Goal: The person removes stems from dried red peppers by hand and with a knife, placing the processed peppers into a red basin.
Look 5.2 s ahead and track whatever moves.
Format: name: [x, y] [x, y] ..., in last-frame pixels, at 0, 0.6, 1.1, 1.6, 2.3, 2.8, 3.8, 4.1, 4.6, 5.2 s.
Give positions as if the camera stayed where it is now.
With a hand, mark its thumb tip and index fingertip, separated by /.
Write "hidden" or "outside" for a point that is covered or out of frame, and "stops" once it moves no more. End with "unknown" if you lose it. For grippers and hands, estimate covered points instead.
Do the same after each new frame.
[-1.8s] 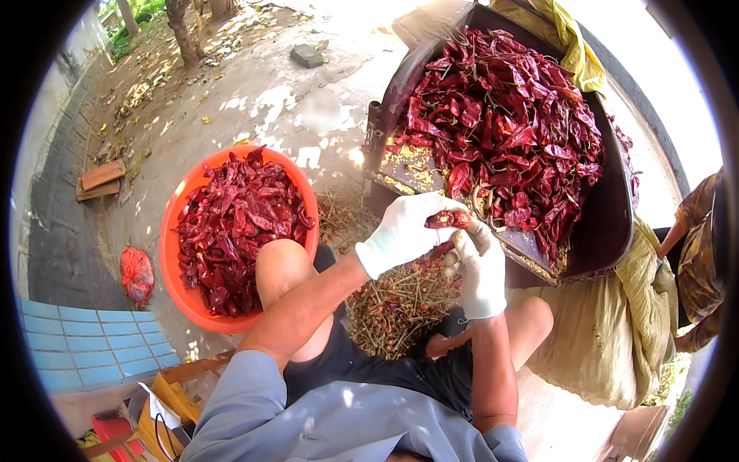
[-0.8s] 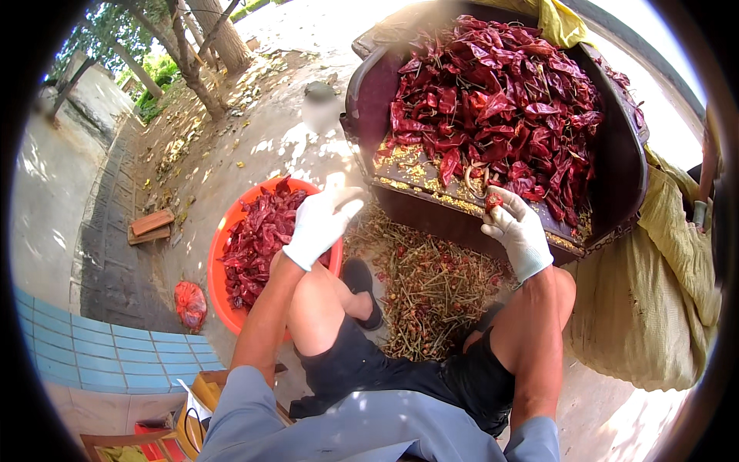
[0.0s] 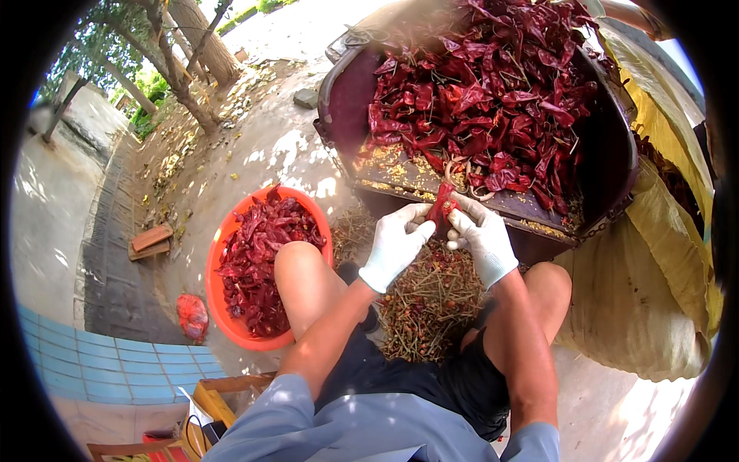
scissors with pale loop handles: [465, 176] [465, 176] [465, 176] [465, 176] [451, 179] [444, 198] [441, 216] [445, 218] [411, 215] [436, 246]
small bunch of dried red peppers: [443, 208] [448, 216] [445, 242] [483, 225] [483, 219] [469, 206] [437, 250] [430, 264] [462, 231] [476, 229]
left hand: [430, 223]/[430, 208] [428, 240]/[431, 226] [438, 228]/[438, 226] [411, 202]/[416, 189] [428, 189]/[422, 179] [430, 226]/[428, 220] [444, 229]/[442, 203] [446, 234]/[449, 215] [424, 230]/[417, 197] [448, 256]/[441, 242]
right hand: [452, 210]/[450, 197] [448, 222]/[448, 209] [452, 241]/[453, 228] [485, 225]/[484, 221] [482, 222]/[478, 215] [476, 204]/[469, 198] [429, 253]/[426, 257] [429, 272]/[423, 267] [459, 239]/[453, 232] [468, 232]/[462, 223]

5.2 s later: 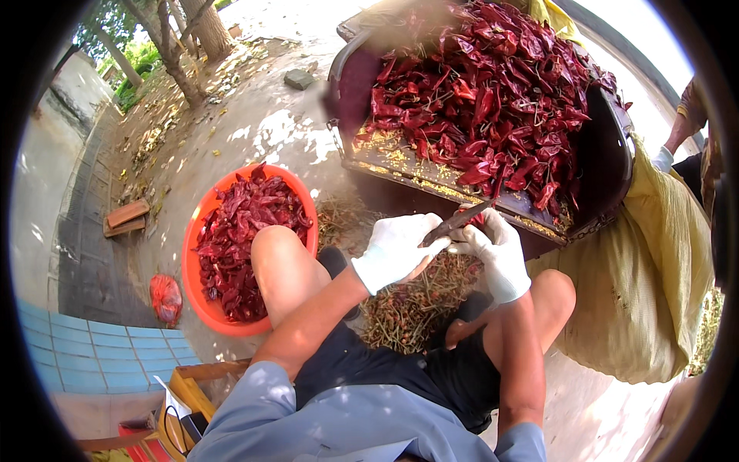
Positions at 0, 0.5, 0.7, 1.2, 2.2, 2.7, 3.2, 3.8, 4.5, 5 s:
scissors with pale loop handles: [438, 233] [442, 231] [441, 229] [439, 231] [363, 175] [391, 171] [380, 161] stops
small bunch of dried red peppers: [476, 219] [481, 219] [475, 220] [466, 222] [469, 210] [487, 206] [482, 208] [445, 214] [451, 248] [426, 273]
short dried red pepper: hidden [396, 150] [396, 150] [396, 150] [396, 150] [396, 150] [407, 149] [438, 208] [453, 240] [430, 270]
left hand: [446, 245]/[439, 230] [437, 244]/[442, 217] [431, 243]/[439, 215] [429, 236]/[432, 224] [366, 171]/[355, 160] [391, 153]/[403, 140] [405, 141]/[401, 136] [425, 221]/[428, 208] [440, 236]/[440, 226] [375, 172]/[387, 181]
right hand: [468, 222]/[462, 213] [475, 228]/[468, 221] [471, 235]/[464, 224] [461, 232]/[455, 228] [467, 210]/[464, 207] [485, 203]/[481, 205] [477, 210]/[477, 193] [433, 216]/[436, 200] [437, 244]/[439, 242] [416, 270]/[417, 268]

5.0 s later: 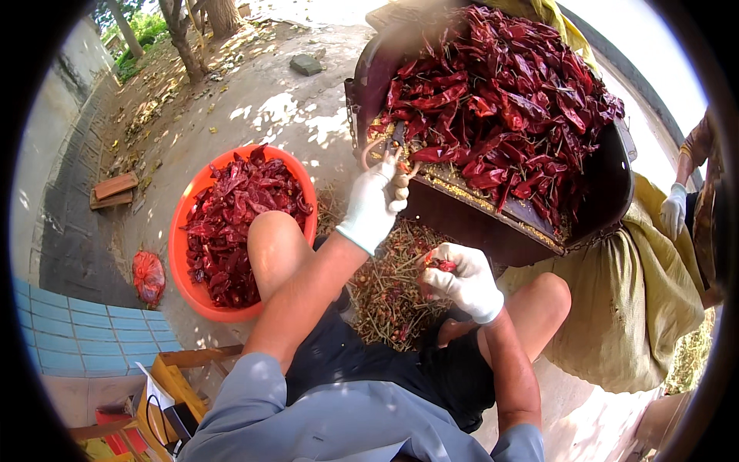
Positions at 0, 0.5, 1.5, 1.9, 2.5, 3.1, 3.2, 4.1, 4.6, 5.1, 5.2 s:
small bunch of dried red peppers: [438, 269] [450, 236] hidden hidden hidden hidden hidden hidden hidden hidden hidden
short dried red pepper: [443, 266] [453, 233] hidden hidden hidden hidden hidden hidden hidden hidden hidden
stubby dried red pepper: hidden hidden hidden hidden [443, 297] [442, 300] [444, 299] [462, 225] [452, 252] [449, 241] [449, 235]
left hand: [393, 164]/[405, 174] [449, 250]/[450, 218] [338, 211]/[346, 196] [347, 216]/[355, 201] [349, 220]/[358, 205] [352, 222]/[360, 209] [354, 224]/[361, 210] [454, 241]/[462, 217] [448, 261]/[442, 254] [447, 248]/[441, 239] [447, 242]/[443, 235]
right hand: [428, 266]/[428, 263] [450, 245]/[452, 212] [450, 289]/[455, 285] [468, 289]/[478, 284] [457, 290]/[458, 289] [438, 307]/[449, 294] [439, 302]/[451, 295] [477, 244]/[478, 235] [456, 253]/[457, 241] [466, 226]/[458, 222] [470, 218]/[461, 214]

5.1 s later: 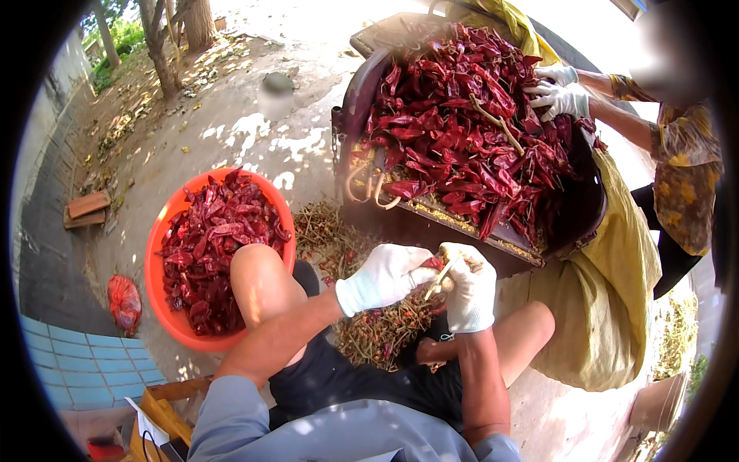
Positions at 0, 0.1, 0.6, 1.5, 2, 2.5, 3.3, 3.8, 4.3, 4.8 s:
stubby dried red pepper: [433, 266] [432, 260] [408, 231] [424, 265] [417, 270] [413, 267] [383, 252] [385, 265] hidden hidden
left hand: [433, 274]/[426, 265] [434, 268]/[428, 261] [412, 243]/[425, 225] [427, 272]/[432, 256] [425, 280]/[428, 261] [425, 271]/[425, 259] [394, 258]/[402, 238] [397, 271]/[402, 253] [211, 217]/[190, 195] [377, 213]/[375, 199]
right hand: [450, 252]/[443, 248] [453, 243]/[444, 239] [460, 264]/[462, 247] [434, 279]/[448, 242] [435, 274]/[440, 263] [444, 258]/[443, 251] [409, 256]/[418, 241] [412, 269]/[419, 251] [466, 253]/[459, 246] [446, 234]/[437, 226]

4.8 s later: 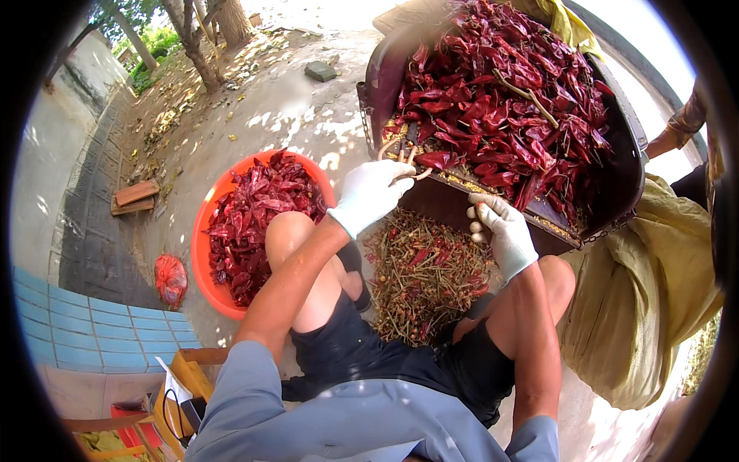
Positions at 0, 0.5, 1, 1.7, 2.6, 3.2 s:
long dried red pepper: [438, 159] [449, 161] [454, 187] [462, 234] [464, 231] [468, 238]
left hand: [411, 184]/[411, 171] [445, 169]/[440, 154] [455, 214]/[453, 204] [459, 212]/[459, 209] [455, 229]/[467, 214] [459, 235]/[457, 227]
right hand: [481, 207]/[473, 199] [478, 212]/[471, 208] [464, 196]/[460, 186] [451, 233]/[454, 226] [460, 237]/[465, 200] [453, 241]/[453, 216]

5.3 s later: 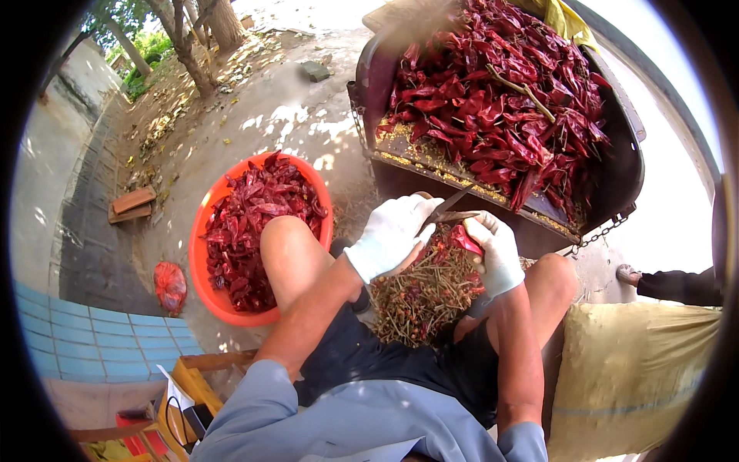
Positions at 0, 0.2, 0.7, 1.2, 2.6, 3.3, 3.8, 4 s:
scissors with pale loop handles: [433, 218] [441, 227] [442, 229] [435, 241] [398, 162] [401, 155] stops
long dried red pepper: [465, 239] [462, 248] [454, 253] [453, 250] [474, 233] [457, 236] [422, 206] [420, 213]
left hand: [429, 226]/[437, 204] [428, 236]/[447, 209] [428, 239]/[446, 210] [420, 254]/[434, 235] [401, 155]/[387, 153] [466, 239]/[465, 223] [426, 190]/[432, 176] [430, 202]/[439, 180]
right hand: [468, 218]/[464, 221] [464, 219]/[461, 228] [460, 223]/[455, 229] [459, 235]/[450, 236] [482, 223]/[478, 225] [457, 221]/[445, 228] [521, 198]/[540, 192] [517, 193]/[542, 187]

